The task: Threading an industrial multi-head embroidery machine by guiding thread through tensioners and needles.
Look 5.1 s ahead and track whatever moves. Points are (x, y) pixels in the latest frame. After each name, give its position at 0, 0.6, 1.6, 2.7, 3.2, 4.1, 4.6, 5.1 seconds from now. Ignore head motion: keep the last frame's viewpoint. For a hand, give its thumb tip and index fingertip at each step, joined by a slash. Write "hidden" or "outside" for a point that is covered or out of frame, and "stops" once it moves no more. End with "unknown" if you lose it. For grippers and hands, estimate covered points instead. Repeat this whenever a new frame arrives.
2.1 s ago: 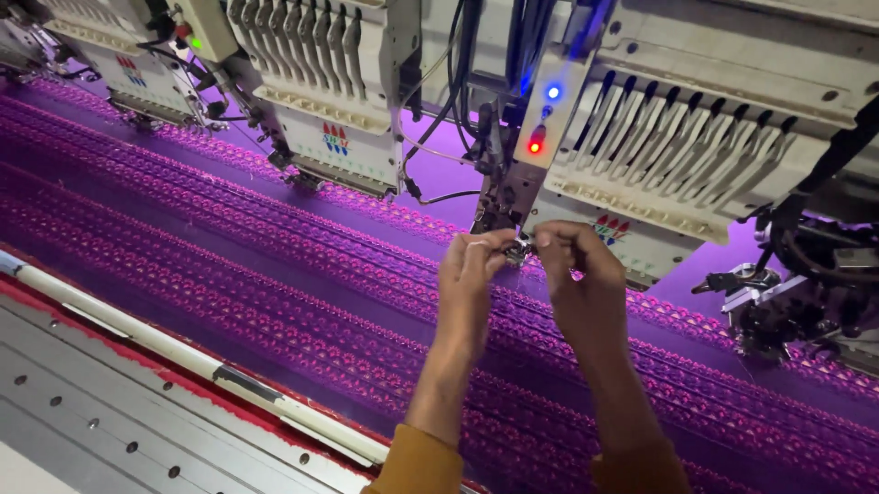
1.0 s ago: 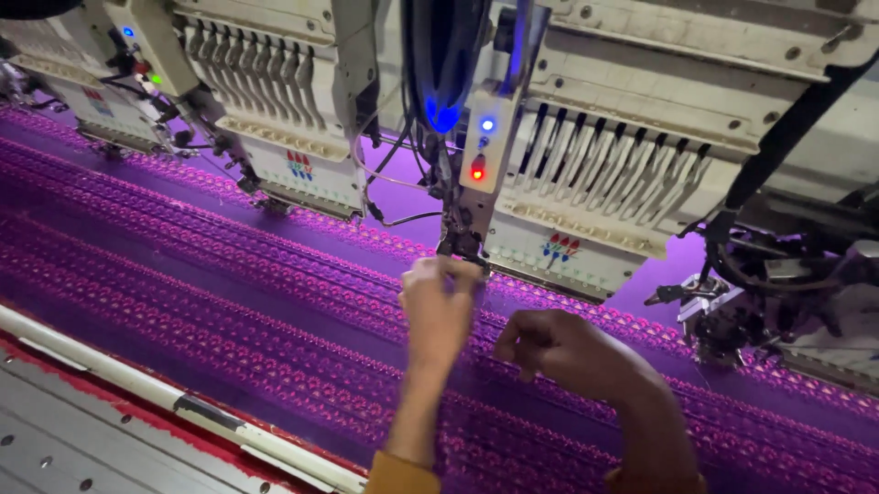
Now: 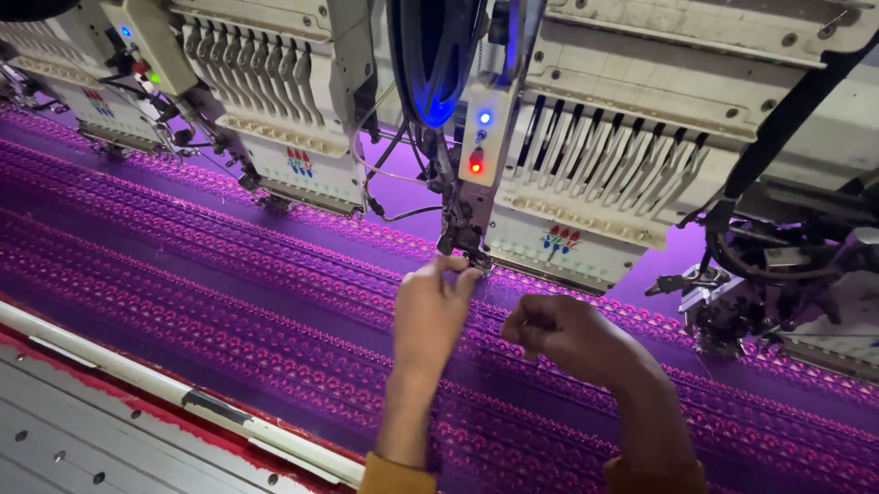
thin purple embroidery thread: (486, 302) (481, 305) (484, 307) (499, 290) (504, 274) (503, 272) (485, 292) (481, 291)
left hand: (480, 279)/(470, 277) (408, 265)/(412, 265) (433, 265)/(432, 272) (505, 261)/(508, 258) (497, 291)/(498, 289) (496, 263)/(507, 257) (456, 288)/(469, 265) (448, 264)/(468, 250)
right hand: (515, 340)/(507, 342) (511, 338)/(506, 340) (512, 341)/(502, 343) (502, 331)/(500, 334) (517, 267)/(525, 239) (510, 305)/(497, 299) (516, 317)/(509, 314) (506, 319)/(501, 314)

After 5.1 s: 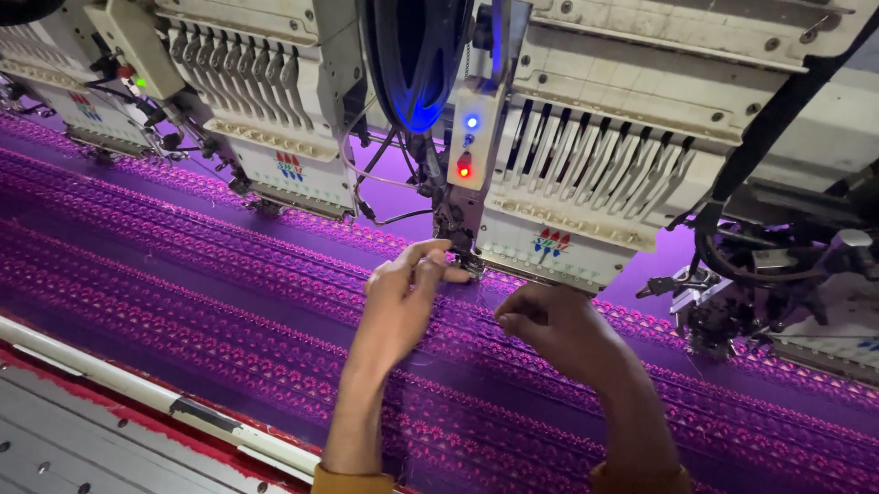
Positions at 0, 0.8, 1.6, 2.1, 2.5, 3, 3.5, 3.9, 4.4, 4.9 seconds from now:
thin purple embroidery thread: (475, 295) (474, 321) (486, 260) (490, 258) (497, 261) (490, 260) (482, 269) (481, 281) (484, 273) (484, 274)
left hand: (441, 269)/(461, 255) (471, 318)/(485, 327) (470, 259)/(488, 276) (470, 255)/(477, 263) (489, 264)/(493, 277) (491, 264)/(487, 276) (477, 272)/(477, 279) (473, 277)/(479, 274) (470, 268)/(476, 261) (467, 280)/(473, 274)
right hand: (500, 323)/(495, 318) (457, 351)/(453, 276) (503, 259)/(499, 259) (509, 250)/(505, 246) (514, 249)/(511, 247) (499, 255)/(498, 255) (489, 272)/(493, 266) (481, 289)/(484, 286) (489, 278)/(498, 280) (491, 277)/(502, 273)

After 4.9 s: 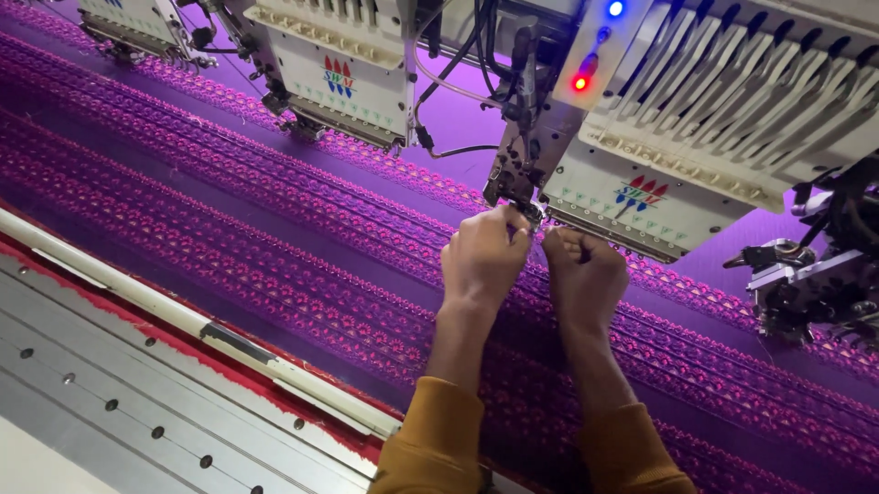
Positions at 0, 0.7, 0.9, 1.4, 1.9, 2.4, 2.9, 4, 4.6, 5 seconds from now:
thin purple embroidery thread: (538, 229) (543, 227) (544, 227) (543, 223) (543, 223) (537, 274) (517, 252) (535, 269) (535, 256) (541, 260)
left hand: (521, 233)/(526, 228) (524, 233)/(538, 220) (528, 236)/(540, 213) (529, 236)/(541, 215) (521, 233)/(537, 222) (544, 231)/(553, 223) (500, 270)/(505, 271) (518, 276)/(536, 277) (520, 259)/(538, 250) (521, 275)/(545, 280)
right hand: (546, 233)/(556, 230) (550, 235)/(555, 244) (547, 236)/(555, 251) (551, 236)/(557, 246) (553, 240)/(556, 255) (517, 337)/(519, 342) (546, 244)/(535, 239) (546, 235)/(529, 226) (550, 264)/(535, 265) (548, 237)/(534, 226)

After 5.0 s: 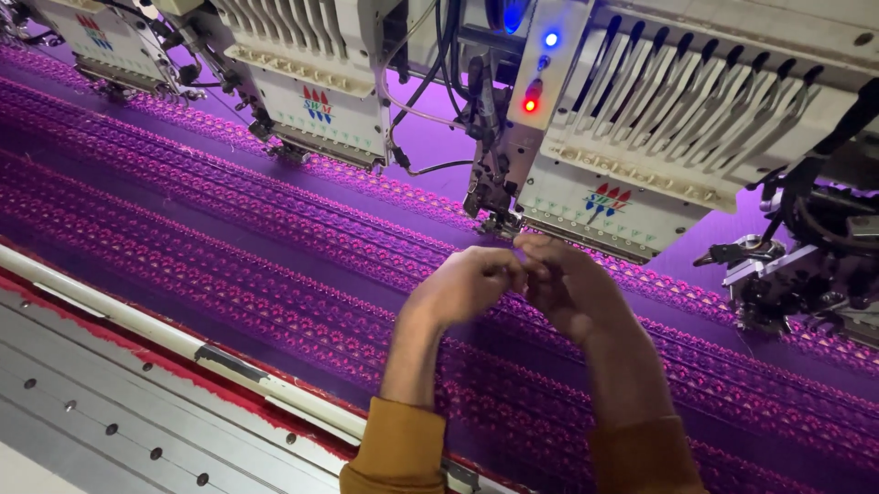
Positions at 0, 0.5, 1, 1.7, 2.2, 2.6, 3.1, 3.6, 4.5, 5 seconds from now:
thin purple embroidery thread: (522, 266) (505, 269) (513, 265) (513, 209) (518, 265) (525, 262) (505, 248) (548, 211) (494, 300) (489, 318)
left hand: (503, 282)/(525, 285) (487, 272)/(499, 274) (492, 252)/(508, 260) (489, 203)/(501, 204) (476, 308)/(479, 304) (505, 294)/(502, 289) (469, 280)/(465, 288) (552, 176)/(549, 171) (521, 213)/(524, 218) (501, 206)/(518, 233)
right hand: (528, 244)/(514, 234) (524, 281)/(512, 282) (539, 307)/(533, 299) (527, 212)/(534, 194) (571, 237)/(562, 223) (569, 232)/(559, 213) (559, 216)/(553, 215) (559, 238)/(549, 232) (547, 231)/(546, 224) (551, 217)/(547, 212)

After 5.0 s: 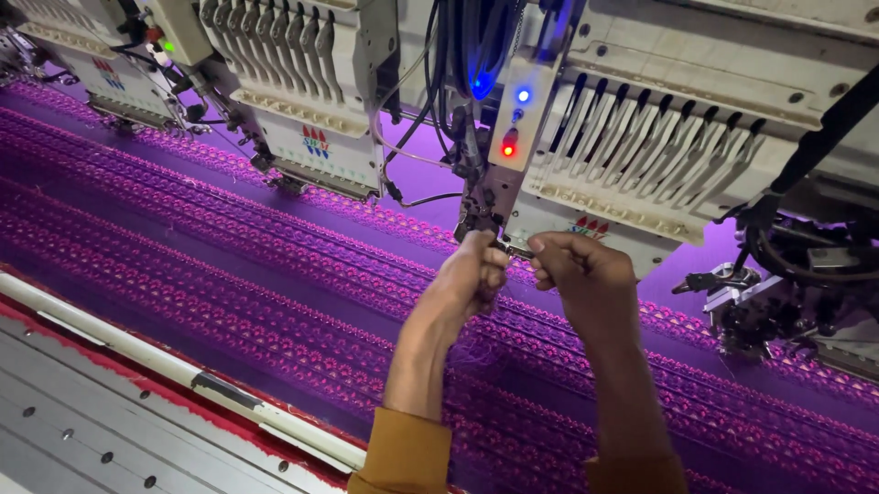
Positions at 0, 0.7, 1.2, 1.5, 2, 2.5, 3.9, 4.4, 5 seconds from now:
left hand: (490, 235)/(507, 261) (516, 250)/(520, 251) (507, 244)/(516, 262) (510, 240)/(516, 253) (496, 237)/(511, 256) (522, 231)/(523, 235) (485, 224)/(502, 243) (500, 217)/(519, 253) (504, 231)/(508, 245)
right hand: (536, 246)/(533, 242) (545, 248)/(537, 246) (544, 245)/(536, 240) (539, 241)/(532, 238) (543, 240)/(541, 234) (525, 245)/(526, 241) (543, 243)/(540, 240) (536, 246)/(535, 242) (525, 261)/(524, 249)

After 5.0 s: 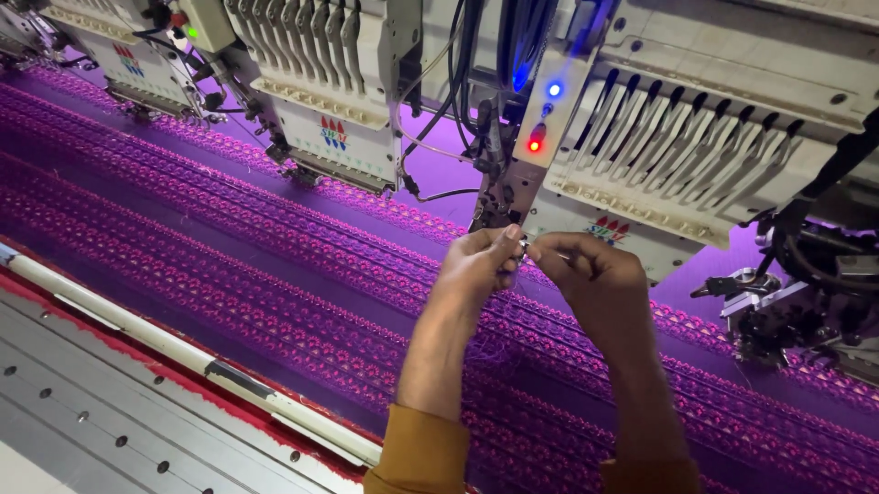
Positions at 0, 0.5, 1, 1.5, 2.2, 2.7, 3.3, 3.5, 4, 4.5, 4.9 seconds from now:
thin purple embroidery thread: (492, 346) (490, 346) (490, 347) (499, 346) (535, 249) (531, 249) (512, 281) (512, 273) (517, 263) (523, 259) (525, 257)
left hand: (518, 228)/(520, 242) (509, 213)/(544, 266) (519, 235)/(526, 245) (520, 235)/(529, 251) (530, 246)/(529, 266) (527, 247)/(525, 267) (504, 275)/(501, 282) (499, 264)/(504, 268) (503, 260)/(511, 253) (507, 258)/(518, 247) (512, 259)/(523, 244)
right hand: (538, 259)/(538, 246) (546, 252)/(549, 242) (544, 258)/(542, 246) (547, 238)/(549, 233) (559, 235)/(557, 233) (542, 235)/(546, 237) (512, 294)/(501, 268) (506, 283)/(509, 275) (527, 267)/(530, 267) (529, 270)/(538, 269) (535, 268)/(543, 268)

